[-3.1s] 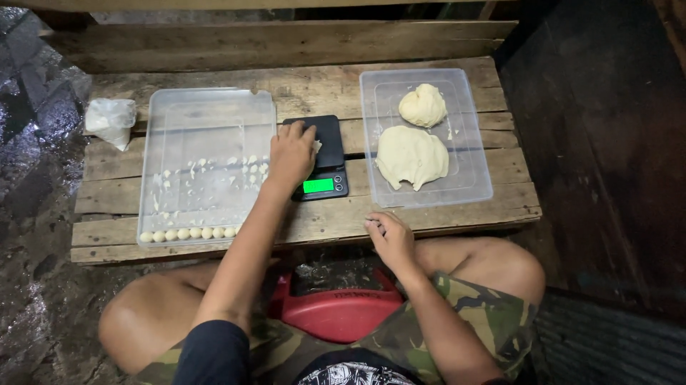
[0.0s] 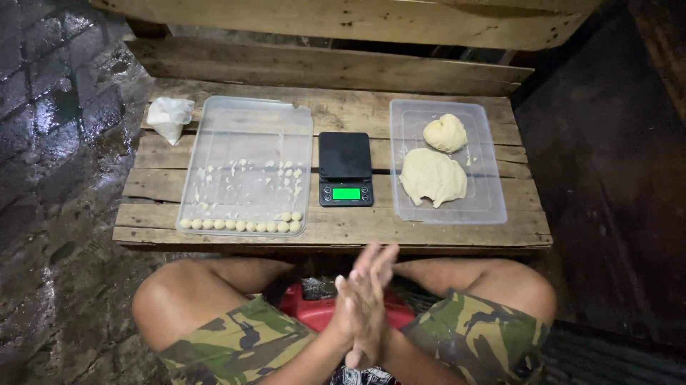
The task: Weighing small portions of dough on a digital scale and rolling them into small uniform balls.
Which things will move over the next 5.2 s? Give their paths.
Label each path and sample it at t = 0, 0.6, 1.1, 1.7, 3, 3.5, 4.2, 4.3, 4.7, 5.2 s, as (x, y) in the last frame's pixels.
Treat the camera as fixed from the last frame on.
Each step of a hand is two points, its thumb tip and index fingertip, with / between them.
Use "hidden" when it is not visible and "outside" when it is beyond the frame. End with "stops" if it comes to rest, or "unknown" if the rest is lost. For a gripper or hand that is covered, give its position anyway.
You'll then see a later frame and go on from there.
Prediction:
small dough ball: hidden hidden (354, 285) (264, 207) (275, 214) stops
left hand: (357, 304)/(375, 248) (343, 277)/(364, 241) (338, 261)/(354, 263) (276, 210)/(269, 203) (400, 243)/(397, 236) (420, 221)/(410, 214) stops
right hand: (362, 264)/(375, 239) (366, 281)/(383, 242) (364, 296)/(374, 245) (373, 257)/(384, 226) (439, 207)/(441, 187) (433, 203)/(430, 198) (439, 208)/(438, 199) (437, 207)/(440, 191) (437, 203)/(439, 199) (441, 202)/(441, 199)

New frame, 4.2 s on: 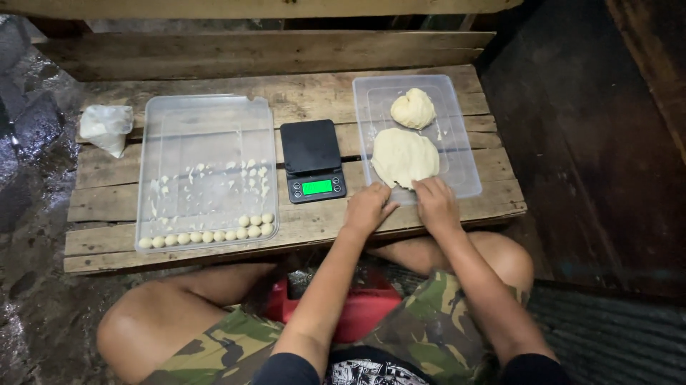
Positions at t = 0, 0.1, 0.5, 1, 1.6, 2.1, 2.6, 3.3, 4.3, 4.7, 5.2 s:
small dough portion: hidden hidden hidden (415, 186) (424, 186) (362, 228) (357, 232) (350, 237) (353, 240) (350, 236) (321, 199)
left hand: (397, 204)/(385, 200) (397, 204)/(385, 200) (397, 203)/(384, 199) (396, 202)/(385, 198) (393, 205)/(385, 200) (366, 229)/(364, 226) (349, 227)/(351, 226) (348, 241)/(351, 235) (351, 244)/(351, 241) (348, 239)/(345, 237) (319, 198)/(319, 199)
right hand: (415, 190)/(412, 181) (413, 190)/(414, 173) (411, 186)/(413, 181) (416, 185)/(415, 181) (431, 193)/(436, 174) (370, 227)/(379, 209) (360, 233)/(365, 215) (349, 242)/(351, 227) (352, 233)/(352, 229) (355, 232)/(357, 216) (365, 224)/(374, 204)

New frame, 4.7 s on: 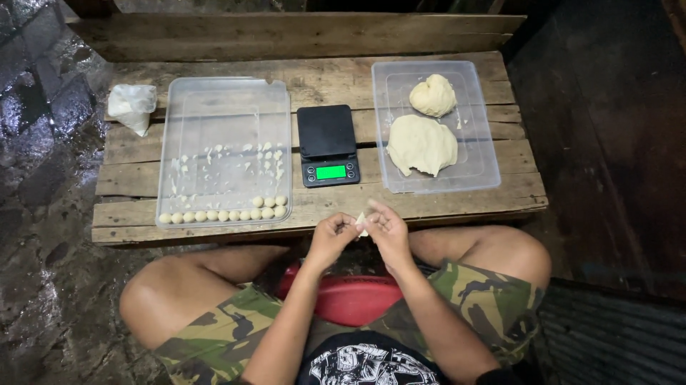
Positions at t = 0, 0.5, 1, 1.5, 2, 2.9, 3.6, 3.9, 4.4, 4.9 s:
small dough portion: (362, 224) (335, 185) (325, 131) stops
left hand: (360, 226)/(357, 223) (333, 183)/(332, 184) (325, 172)/(325, 165) (347, 254)/(346, 255) (351, 254)/(345, 260) (354, 258)/(349, 261) (354, 220)/(360, 219) (338, 192)/(337, 197) (323, 133)/(319, 128) (330, 163)/(326, 165)
right hand: (367, 219)/(370, 204) (377, 211)/(388, 192) (388, 207)/(394, 190) (424, 179)/(433, 161) (425, 174)/(427, 168) (430, 171)/(433, 171) (371, 230)/(355, 214) (375, 221)/(393, 189) (372, 214)/(388, 188) (372, 213)/(381, 197)

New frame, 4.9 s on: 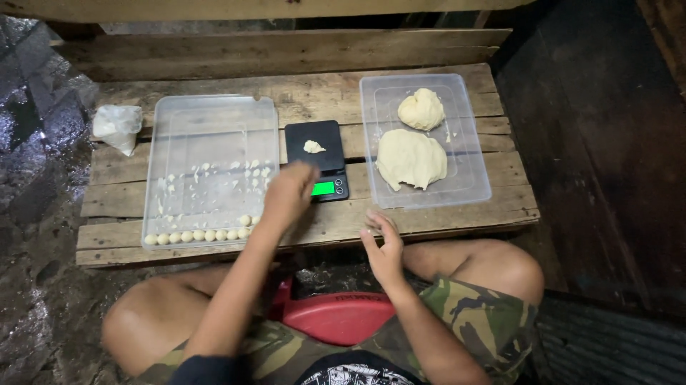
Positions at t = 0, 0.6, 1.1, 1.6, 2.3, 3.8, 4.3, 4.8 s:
small dough portion: (313, 147) (313, 147) (313, 147) (313, 147) (313, 147) (329, 162) (337, 238) (338, 230)
left hand: (316, 182)/(313, 183) (334, 270)/(324, 279) (331, 267)/(330, 272) (332, 267)/(334, 268) (333, 263)/(333, 268) (324, 170)/(323, 155) (338, 246)/(337, 239) (336, 232)/(333, 228)
right hand: (360, 231)/(369, 215) (355, 234)/(353, 240) (378, 225)/(379, 221) (422, 193)/(432, 191) (410, 195)/(415, 182) (384, 201)/(388, 191) (341, 239)/(339, 232) (358, 230)/(357, 234)

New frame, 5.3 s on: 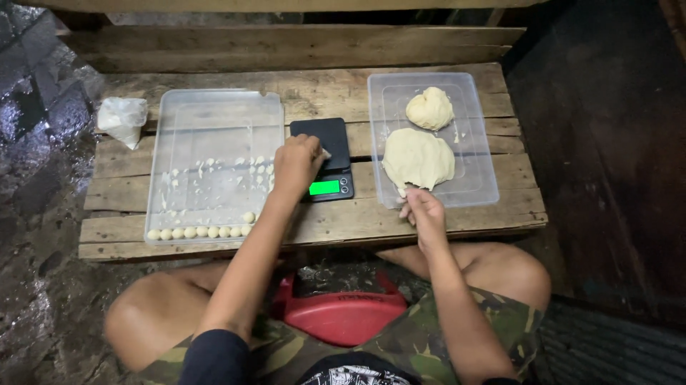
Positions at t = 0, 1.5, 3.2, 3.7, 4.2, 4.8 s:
small dough portion: (325, 154) (319, 149) (348, 294) hidden hidden (324, 313)
left hand: (323, 156)/(316, 154) (328, 256)/(328, 257) (331, 281)/(359, 247) (328, 292)/(354, 253) (337, 283)/(355, 255) (328, 278)/(354, 245)
right hand: (412, 192)/(405, 192) (392, 191)/(392, 197) (327, 298)/(351, 240) (355, 299)/(368, 257) (362, 286)/(360, 257) (327, 335)/(331, 284)

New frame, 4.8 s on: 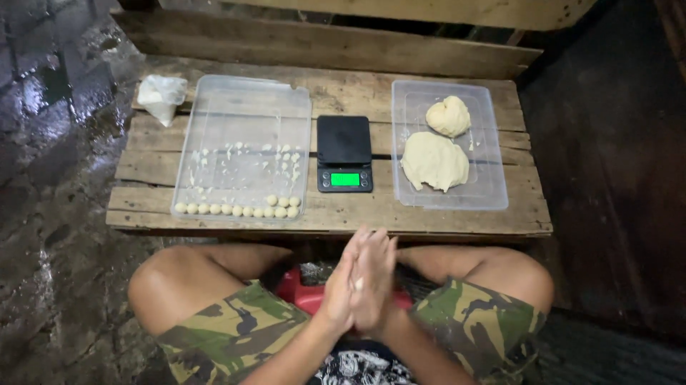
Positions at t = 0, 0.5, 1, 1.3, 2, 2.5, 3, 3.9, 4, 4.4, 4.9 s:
small dough portion: (358, 284) hidden hidden hidden (227, 242) (237, 202) (263, 200) stops
left hand: (359, 257)/(381, 231) (369, 291)/(375, 253) (357, 275)/(366, 240) (333, 319)/(337, 269) (238, 236)/(231, 226) (242, 208)/(240, 192) (261, 205)/(261, 197) (340, 235)/(335, 238) (368, 236)/(366, 235) (425, 210)/(418, 204) (424, 207)/(417, 204)
right hand: (360, 304)/(369, 257) (361, 297)/(375, 257) (367, 248)/(371, 236) (349, 278)/(369, 234) (277, 230)/(261, 191) (274, 228)/(271, 191) (366, 243)/(381, 214) (457, 213)/(464, 198) (459, 204)/(465, 191) (451, 184)/(448, 178) (446, 186)/(446, 175)

